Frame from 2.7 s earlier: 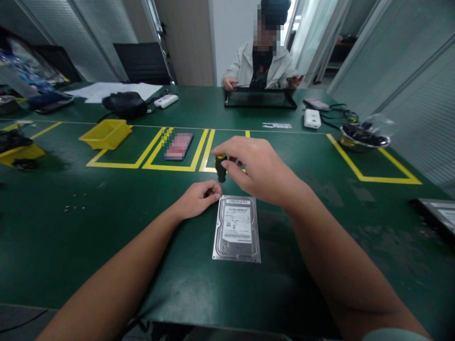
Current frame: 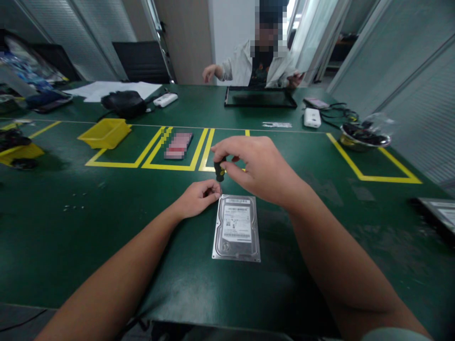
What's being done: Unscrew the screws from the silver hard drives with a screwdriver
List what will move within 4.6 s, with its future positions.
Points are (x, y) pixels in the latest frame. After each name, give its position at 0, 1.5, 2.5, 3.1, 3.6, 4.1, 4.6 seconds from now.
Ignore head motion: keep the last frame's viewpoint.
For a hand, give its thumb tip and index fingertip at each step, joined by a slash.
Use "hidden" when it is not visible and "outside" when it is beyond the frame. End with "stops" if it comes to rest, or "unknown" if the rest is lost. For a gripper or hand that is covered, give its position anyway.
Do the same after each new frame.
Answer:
black and yellow screwdriver: (220, 174) (219, 171) (219, 169) (219, 168) (216, 167) stops
right hand: (228, 164)/(217, 165) (230, 160)/(215, 160) (233, 160)/(221, 155) (232, 159)/(221, 156) (229, 157)/(215, 155) (228, 155)/(211, 154) (228, 155)/(210, 156)

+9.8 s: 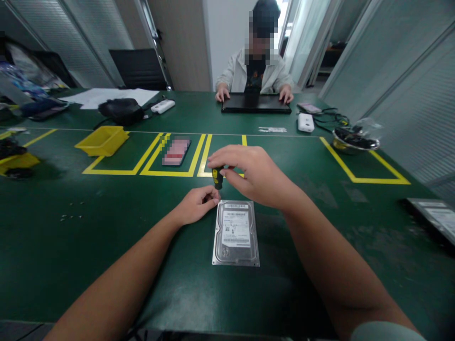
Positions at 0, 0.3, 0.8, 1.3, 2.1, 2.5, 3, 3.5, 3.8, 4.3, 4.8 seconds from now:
left hand: (219, 200)/(217, 202) (221, 202)/(219, 202) (231, 224)/(225, 202) (231, 222)/(228, 201) (230, 224)/(227, 201) (229, 224)/(225, 202) (218, 202)/(216, 202) stops
right hand: (227, 170)/(209, 170) (228, 169)/(208, 168) (221, 172)/(210, 168) (220, 173)/(211, 170) (217, 177)/(216, 172) (220, 176)/(205, 174) (215, 177)/(206, 172) (218, 172)/(205, 168) (224, 171)/(208, 174) (221, 172)/(207, 172) (216, 173)/(211, 173)

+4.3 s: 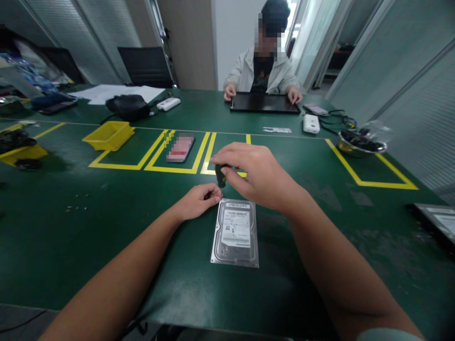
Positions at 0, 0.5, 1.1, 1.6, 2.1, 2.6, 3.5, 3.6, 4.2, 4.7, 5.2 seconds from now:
left hand: (220, 198)/(218, 201) (220, 198)/(219, 200) (230, 222)/(228, 200) (233, 219)/(227, 201) (233, 218)/(228, 198) (234, 219)/(229, 195) (233, 218)/(228, 197) stops
right hand: (226, 167)/(212, 167) (221, 168)/(216, 168) (220, 174)/(214, 172) (227, 172)/(212, 171) (221, 170)/(212, 172) (224, 171)/(212, 171) (217, 171)/(212, 172) (217, 171)/(214, 172) (222, 168)/(212, 171) (219, 170)/(212, 173) (222, 168)/(211, 171)

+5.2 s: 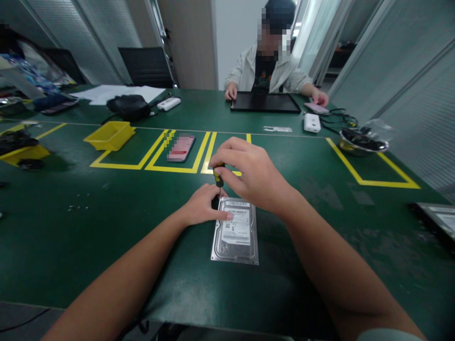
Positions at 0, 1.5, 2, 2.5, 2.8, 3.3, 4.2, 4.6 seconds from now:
left hand: (233, 217)/(229, 198) (232, 217)/(228, 198) (233, 218)/(227, 198) (232, 218)/(227, 200) (233, 219)/(227, 199) (232, 218)/(225, 198) (227, 207)/(224, 201) (219, 200)/(221, 199)

